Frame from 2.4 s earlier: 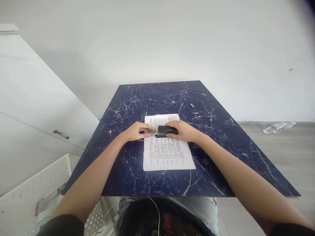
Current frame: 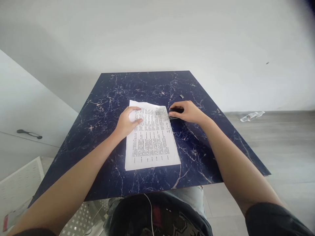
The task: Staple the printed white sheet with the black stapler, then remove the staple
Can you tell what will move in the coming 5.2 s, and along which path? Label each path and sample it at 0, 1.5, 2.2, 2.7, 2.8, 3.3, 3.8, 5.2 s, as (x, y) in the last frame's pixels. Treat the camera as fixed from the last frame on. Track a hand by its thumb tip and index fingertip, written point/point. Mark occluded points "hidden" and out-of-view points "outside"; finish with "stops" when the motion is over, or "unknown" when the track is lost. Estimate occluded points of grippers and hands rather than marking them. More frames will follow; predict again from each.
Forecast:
black stapler: (177, 112) (166, 113) (163, 115) (166, 113) (168, 112) (180, 111) (185, 100) (157, 125)
left hand: (141, 119)/(141, 111) (145, 121)/(145, 112) (145, 122)/(145, 113) (144, 122)/(145, 114) (144, 123)/(145, 115) (143, 123)/(143, 119) (148, 127)/(150, 120) (151, 134)/(149, 117)
right hand: (170, 113)/(171, 113) (168, 104)/(170, 114) (165, 108)/(167, 115) (167, 104)/(170, 114) (169, 103)/(173, 113) (179, 116)/(182, 113) (187, 105)/(189, 101) (170, 103)/(165, 107)

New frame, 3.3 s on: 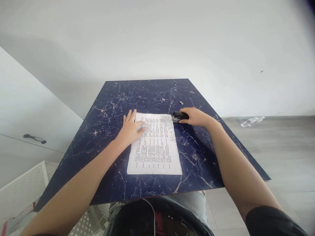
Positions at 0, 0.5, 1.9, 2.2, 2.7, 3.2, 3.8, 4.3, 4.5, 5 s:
black stapler: (180, 117) (185, 107) (158, 130) (158, 130) (158, 130) (156, 126) (153, 118) (154, 128) stops
thin black-handled staple remover: hidden hidden hidden hidden hidden hidden hidden (137, 129) (142, 133) (145, 135)
left hand: (145, 128)/(145, 124) (150, 132)/(152, 125) (153, 139)/(151, 123) (152, 133)/(151, 120) (128, 111)/(142, 115) (127, 109)/(138, 111) (142, 118)/(145, 118) (145, 125)/(144, 130) (149, 132)/(144, 138) (151, 137)/(148, 140)
right hand: (180, 122)/(182, 118) (187, 111)/(188, 107) (171, 109)/(166, 113) (168, 114)/(167, 122) (169, 119)/(168, 122) (157, 129)/(157, 127) (161, 123)/(151, 122) (156, 134)/(159, 131) (153, 136)/(151, 125) (153, 136)/(149, 131)

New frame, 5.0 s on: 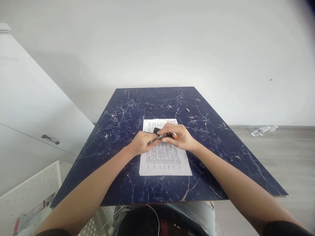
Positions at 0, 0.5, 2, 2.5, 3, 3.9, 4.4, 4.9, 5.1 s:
thin black-handled staple remover: (153, 140) (153, 141) (145, 129) (147, 130) (147, 132) (142, 126) (145, 130) stops
left hand: (160, 142)/(156, 145) (160, 142)/(156, 145) (152, 128)/(153, 126) (154, 132)/(155, 132) (153, 134)/(154, 134) (149, 125)/(149, 123) (154, 131)/(154, 130) (155, 128)/(151, 127) (157, 131)/(155, 129)
right hand: (162, 141)/(159, 137) (162, 143)/(159, 141) (163, 136)/(162, 134) (165, 136)/(163, 133) (165, 136)/(164, 133) (165, 136)/(164, 133) (165, 136)/(164, 133) (160, 136)/(159, 129) (159, 135)/(157, 134)

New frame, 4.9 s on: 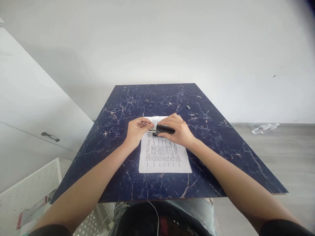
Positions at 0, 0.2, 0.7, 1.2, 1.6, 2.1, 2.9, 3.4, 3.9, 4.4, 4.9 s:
black stapler: (164, 130) (163, 132) (164, 130) (164, 131) (163, 131) (164, 130) (164, 130) (174, 131) (197, 131) (194, 132) (142, 132)
printed white sheet: (163, 144) (163, 144) (163, 144) (163, 144) (163, 144) (163, 144) (163, 144) (173, 145) (196, 145) (192, 147) (136, 146)
thin black-handled staple remover: (144, 125) (145, 127) (141, 128) (144, 131) (144, 131) (145, 131) (152, 126) (114, 116) hidden hidden hidden
left hand: (154, 125)/(151, 124) (156, 128)/(154, 126) (149, 129)/(151, 129) (150, 131)/(153, 133) (151, 131)/(154, 132) (151, 132)/(154, 133) (154, 127)/(156, 127) (117, 115)/(117, 114) (116, 119)/(120, 116) (116, 120)/(120, 117) (103, 112)/(103, 112)
right hand: (159, 134)/(158, 126) (158, 132)/(156, 132) (160, 129)/(160, 123) (162, 129)/(160, 127) (162, 129)/(160, 127) (161, 131)/(160, 126) (167, 137)/(162, 129) (178, 136)/(172, 129) (205, 116)/(196, 110) (179, 119)/(179, 108) (133, 118)/(141, 108)

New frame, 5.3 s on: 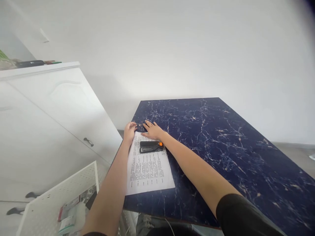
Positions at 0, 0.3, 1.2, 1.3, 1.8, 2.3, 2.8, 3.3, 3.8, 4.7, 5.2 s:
black stapler: (151, 147) (151, 147) (164, 148) (164, 148) (178, 148) (193, 148) (190, 146) (190, 146) (191, 146) (189, 136) (194, 138)
printed white sheet: (148, 163) (148, 163) (158, 164) (160, 164) (179, 166) (203, 167) (207, 170) stops
left hand: (136, 126)/(135, 125) (133, 125)/(132, 125) (132, 127)/(130, 125) (132, 127)/(130, 125) (137, 127)/(137, 124) (169, 135)/(174, 136) (162, 131)/(173, 133) (164, 132)/(173, 134) (165, 132)/(174, 135) (174, 130)/(178, 132) (169, 131)/(169, 130)
right hand: (141, 134)/(143, 124) (141, 133)/(139, 126) (168, 136)/(163, 146) (170, 135)/(162, 141) (182, 154)/(181, 152) (198, 134)/(190, 137) (198, 133)/(195, 140) (199, 134)/(198, 139) (204, 149)/(198, 145) (196, 143)/(186, 143) (197, 140)/(190, 135)

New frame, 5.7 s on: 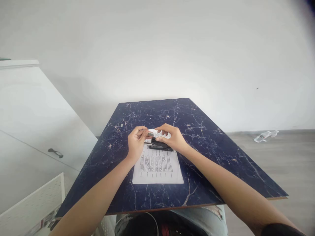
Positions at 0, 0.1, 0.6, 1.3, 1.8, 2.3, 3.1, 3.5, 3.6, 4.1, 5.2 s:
black stapler: (160, 144) (160, 144) (160, 144) (160, 144) (160, 144) (160, 144) (160, 144) (160, 144) (160, 144) (161, 144) (170, 134)
left hand: (148, 130)/(147, 130) (153, 134)/(152, 133) (122, 128)/(122, 126) (123, 131)/(124, 129) (126, 126)/(124, 124) (138, 127)/(136, 126) (148, 145)/(149, 143) (148, 145)/(148, 143) (148, 145)/(149, 143) (142, 144)/(148, 140) (144, 136)/(144, 130)
right hand: (156, 139)/(155, 132) (154, 138)/(153, 136) (187, 124)/(184, 126) (205, 117)/(201, 118) (203, 129)/(201, 131) (244, 139)/(240, 137) (171, 135)/(168, 135) (171, 136)/(168, 136) (171, 136)/(168, 136) (163, 150)/(159, 140) (170, 135)/(167, 127)

